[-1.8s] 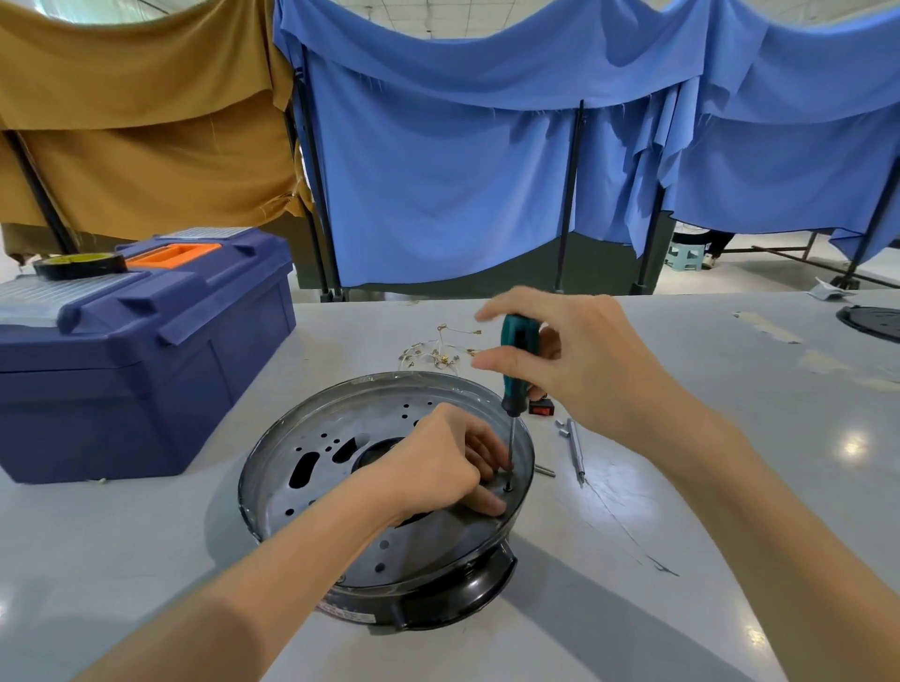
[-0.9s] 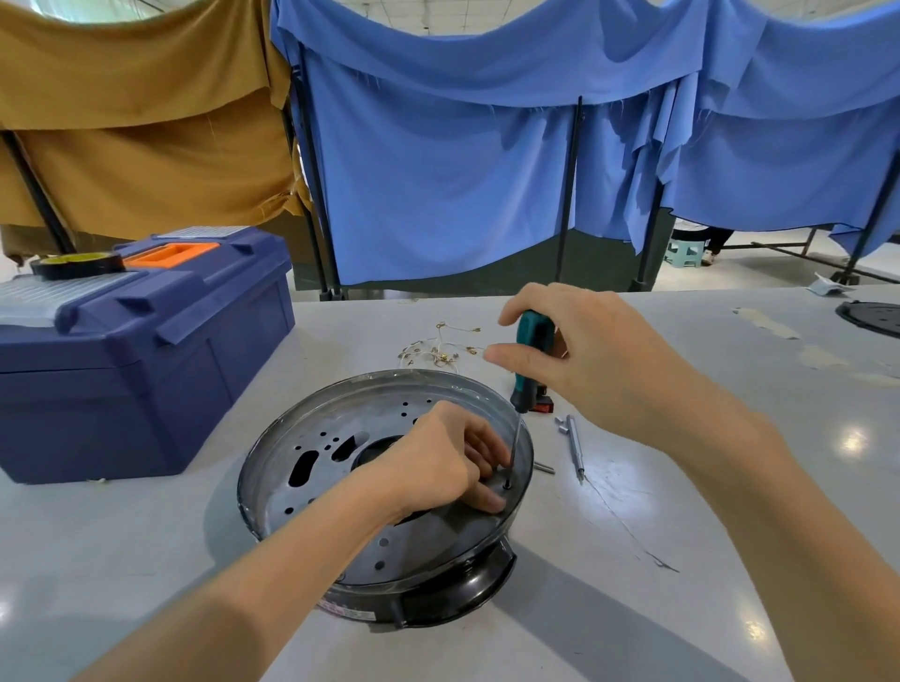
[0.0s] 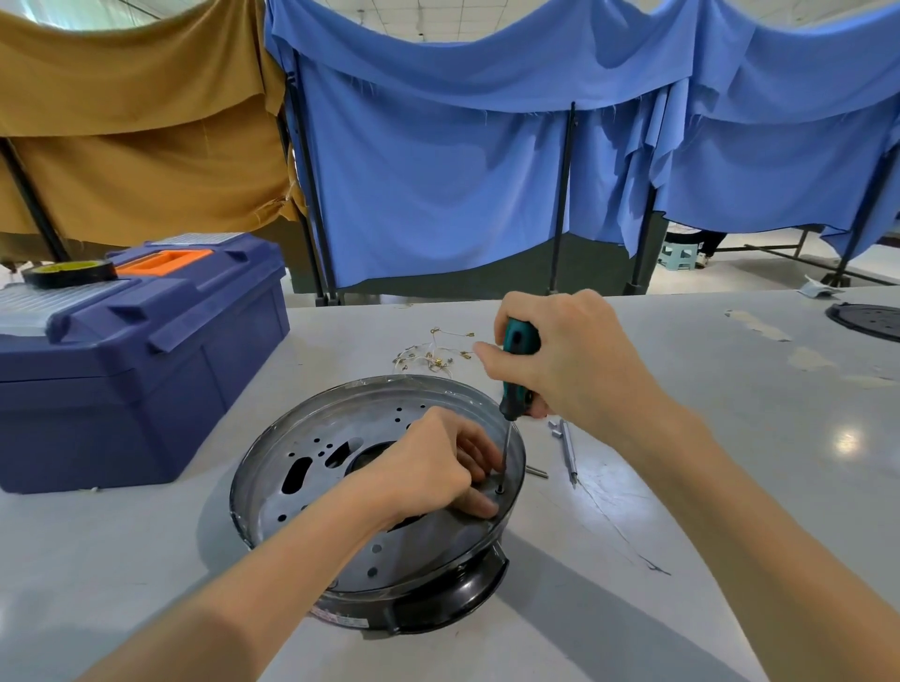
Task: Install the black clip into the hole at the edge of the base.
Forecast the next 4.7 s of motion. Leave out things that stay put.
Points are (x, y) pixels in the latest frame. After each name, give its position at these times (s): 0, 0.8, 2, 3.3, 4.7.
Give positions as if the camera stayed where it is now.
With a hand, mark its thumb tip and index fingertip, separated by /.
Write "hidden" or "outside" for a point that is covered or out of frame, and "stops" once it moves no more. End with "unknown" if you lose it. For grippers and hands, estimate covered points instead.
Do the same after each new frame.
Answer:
green-handled screwdriver: (515, 389) (488, 382) (515, 386) (497, 393) (489, 395)
left hand: (494, 519)/(501, 477) (503, 381)/(520, 373) (536, 402)/(544, 395) (523, 417)/(533, 409) (520, 417)/(528, 416)
right hand: (469, 347)/(505, 347) (476, 337)/(468, 290) (496, 319)/(499, 328) (434, 276)/(500, 338) (439, 289)/(480, 339)

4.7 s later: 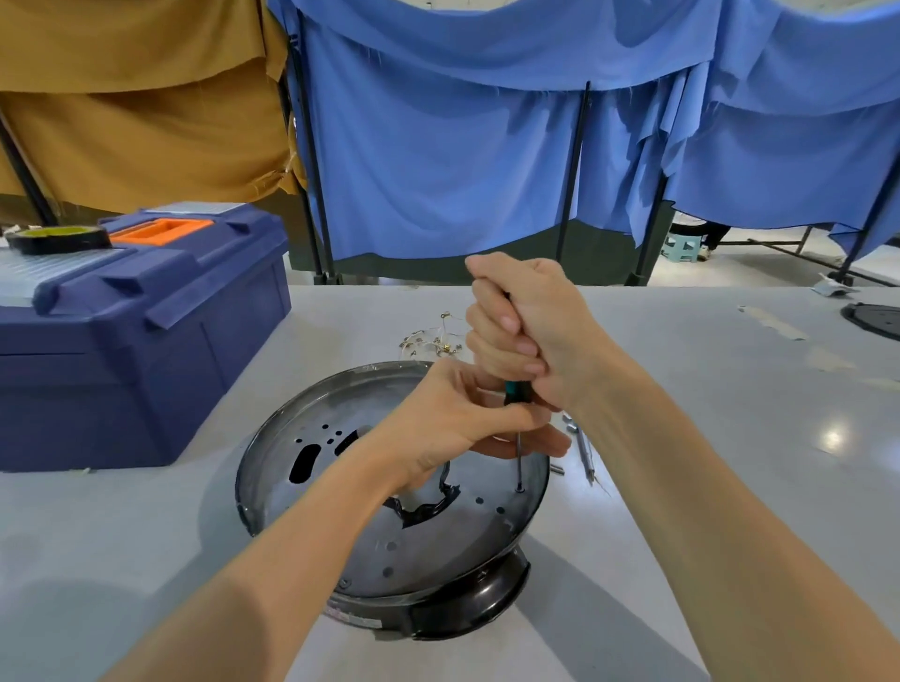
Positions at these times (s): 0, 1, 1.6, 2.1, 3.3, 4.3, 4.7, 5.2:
green-handled screwdriver: (517, 391) (530, 405) (526, 405) (520, 391) (526, 390) (524, 393) (527, 386) (538, 403)
long silver screw: (520, 489) (523, 492) (522, 493) (521, 491) (521, 491) (527, 488) (532, 495) (537, 502)
left hand: (550, 415)/(556, 414) (554, 422)/(567, 423) (549, 426)/(560, 416) (552, 411)/(557, 412) (554, 412)/(568, 412) (554, 428)/(564, 416) (554, 425)/(567, 418) (562, 434)/(580, 426)
right hand: (467, 274)/(514, 330) (548, 262)/(509, 345) (549, 256)/(512, 336) (477, 277)/(516, 325) (466, 266)/(529, 334) (515, 277)/(516, 341) (468, 263)/(488, 344) (535, 259)/(505, 353)

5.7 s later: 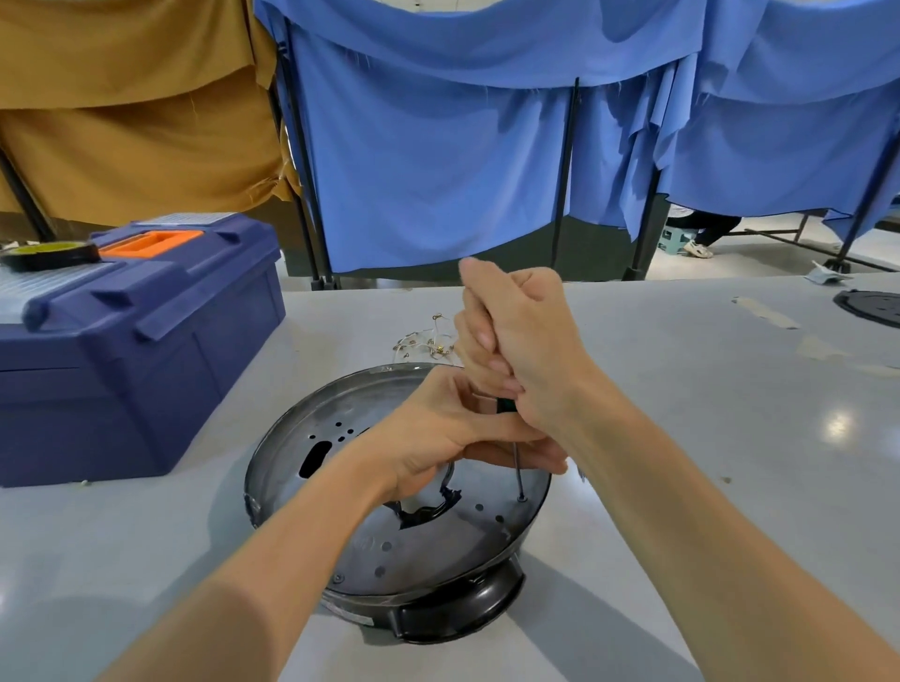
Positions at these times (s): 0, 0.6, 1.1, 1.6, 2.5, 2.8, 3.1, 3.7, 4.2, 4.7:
round black metal base: (397, 499) (397, 499) (397, 499) (397, 499) (397, 499) (399, 482) (403, 487) (408, 489) (373, 515) (374, 521)
green-handled screwdriver: (509, 404) (517, 401) (524, 399) (526, 393) (647, 365) (627, 409) (610, 444) (663, 403) (614, 430) (608, 437)
left hand: (548, 430)/(556, 419) (550, 423)/(561, 420) (548, 425)/(568, 423) (548, 419)/(566, 426) (531, 491)/(532, 462) (517, 495)/(521, 485) (463, 421)/(488, 406) (397, 385)/(390, 394) (396, 411)/(379, 411) (396, 410)/(382, 413)
right hand: (464, 280)/(496, 348) (482, 277)/(517, 342) (459, 276)/(526, 340) (470, 258)/(519, 342) (602, 239)/(605, 289) (512, 405)/(533, 412) (541, 413)/(554, 393) (566, 372)/(565, 383) (537, 444)/(535, 439) (535, 457)/(537, 446)

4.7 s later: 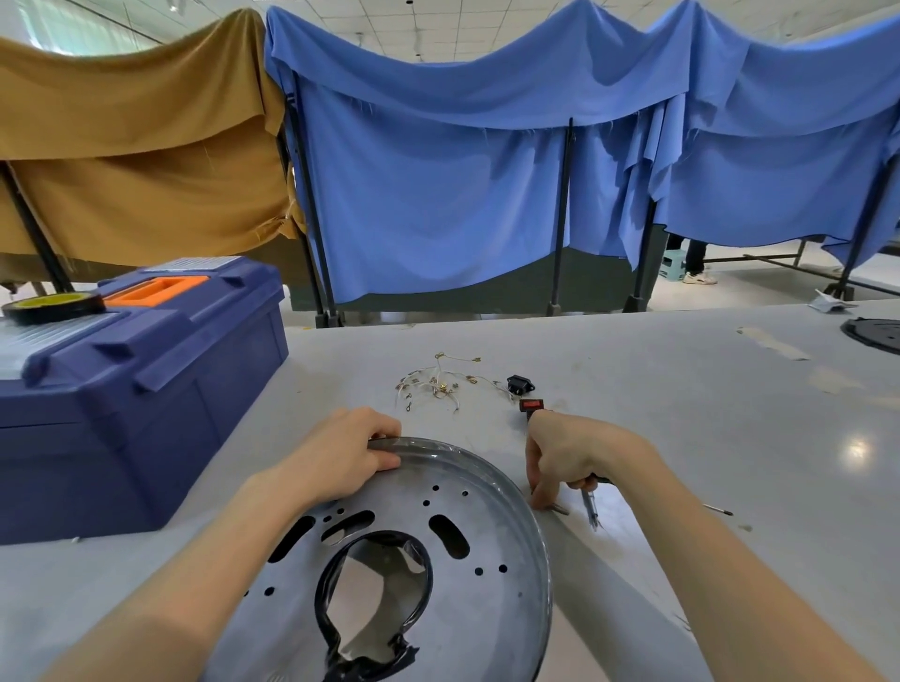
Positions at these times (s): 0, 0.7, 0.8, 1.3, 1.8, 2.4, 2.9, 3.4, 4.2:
round black metal base: (374, 584) (398, 589) (400, 588) (397, 584) (402, 588) (402, 588) (411, 586) stops
green-handled screwdriver: (619, 482) (636, 447) (623, 440) (587, 443) (616, 469) (594, 473) (596, 474) (616, 476) (617, 478)
long silver screw: (557, 509) (560, 430) (533, 412) (480, 408) hidden hidden (414, 428) (499, 486) (502, 490)
left hand: (398, 457)/(384, 461) (425, 464)/(408, 466) (448, 460)/(437, 440) (496, 429)/(493, 401) (417, 394)/(412, 411) (387, 409)/(379, 432) (434, 399)/(433, 412) (492, 470)/(504, 458) (492, 475)/(507, 465)
right hand: (543, 504)/(545, 492) (547, 419)/(553, 418) (530, 408)/(534, 405) (480, 391)/(492, 409) (494, 473)/(513, 482) (498, 463)/(523, 475) (490, 457)/(519, 473) (506, 453)/(545, 476) (507, 458)/(537, 481)

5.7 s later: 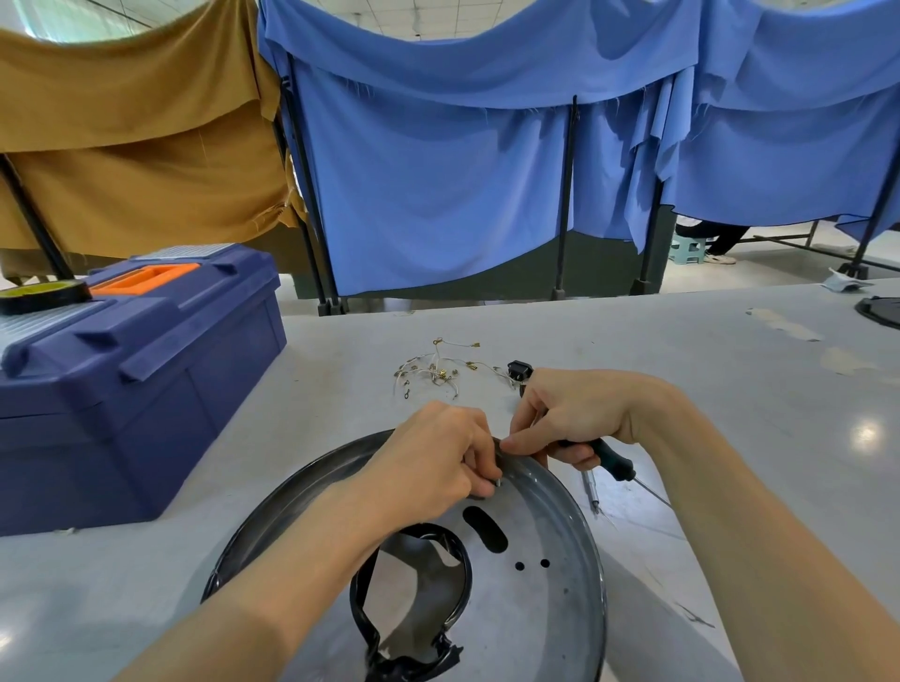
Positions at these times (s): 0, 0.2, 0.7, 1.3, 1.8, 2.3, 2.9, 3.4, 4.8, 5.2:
round black metal base: (408, 574) (408, 575) (406, 573) (386, 546) (355, 530) (355, 504) (354, 506) (356, 506) (345, 488) (353, 457)
green-handled screwdriver: (619, 465) (619, 466) (618, 465) (616, 469) (596, 471) (664, 440) (639, 452) (644, 462) (615, 460) (609, 443)
left hand: (487, 485)/(494, 479) (499, 478)/(501, 470) (492, 484)/(499, 476) (492, 477)/(498, 467) (492, 495)/(489, 476) (471, 471)/(483, 462) (466, 452)/(485, 455) (492, 452)/(463, 482) (456, 497)/(465, 482) (472, 426)/(462, 402)
right hand: (504, 446)/(540, 468) (504, 445)/(540, 466) (503, 444)/(539, 464) (521, 437)/(541, 454) (497, 433)/(527, 467) (568, 422)/(563, 425) (584, 456)/(581, 449) (576, 458)/(580, 450) (527, 467)/(516, 466) (515, 429)/(506, 428)

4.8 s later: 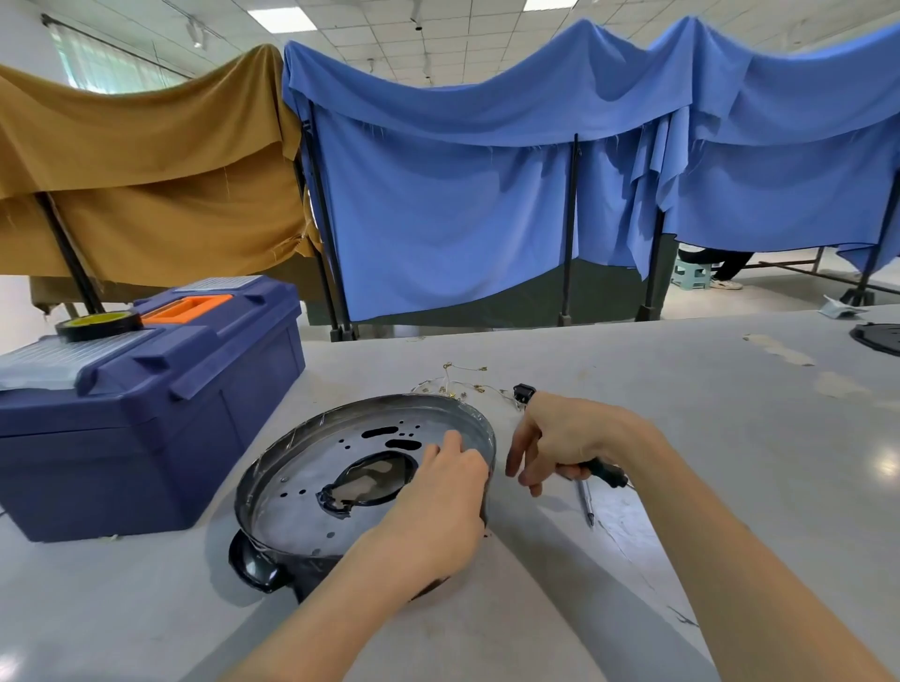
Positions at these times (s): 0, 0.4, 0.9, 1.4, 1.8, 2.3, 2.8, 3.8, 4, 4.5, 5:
round black metal base: (364, 496) (373, 466) (402, 431) (409, 426) (412, 427) (415, 428) (416, 429) (374, 439) (384, 456) (383, 497) (395, 522)
green-handled screwdriver: (610, 474) (604, 458) (599, 419) (561, 389) (554, 387) (554, 388) (572, 381) (544, 388) (565, 464) (611, 470) (612, 501)
small black clip: hidden hidden (517, 374) (484, 323) (482, 320) (490, 324) (490, 326) hidden hidden hidden hidden
left hand: (464, 507)/(472, 492) (478, 440)/(469, 419) (420, 346)/(436, 339) (415, 345)/(434, 337) (422, 346)/(441, 338) (428, 348)/(446, 342) (429, 348)/(444, 340) (448, 402)/(457, 382) (464, 430)/(463, 406) (519, 500)/(491, 497) (508, 524)/(508, 513)
right hand: (529, 480)/(519, 480) (518, 445)/(510, 444) (520, 382)/(522, 378) (488, 329)/(499, 324) (483, 328)/(493, 324) (491, 329)/(497, 323) (483, 325)/(514, 320) (484, 396)/(464, 329) (491, 432)/(470, 337) (510, 503)/(494, 420) (520, 537)/(514, 482)

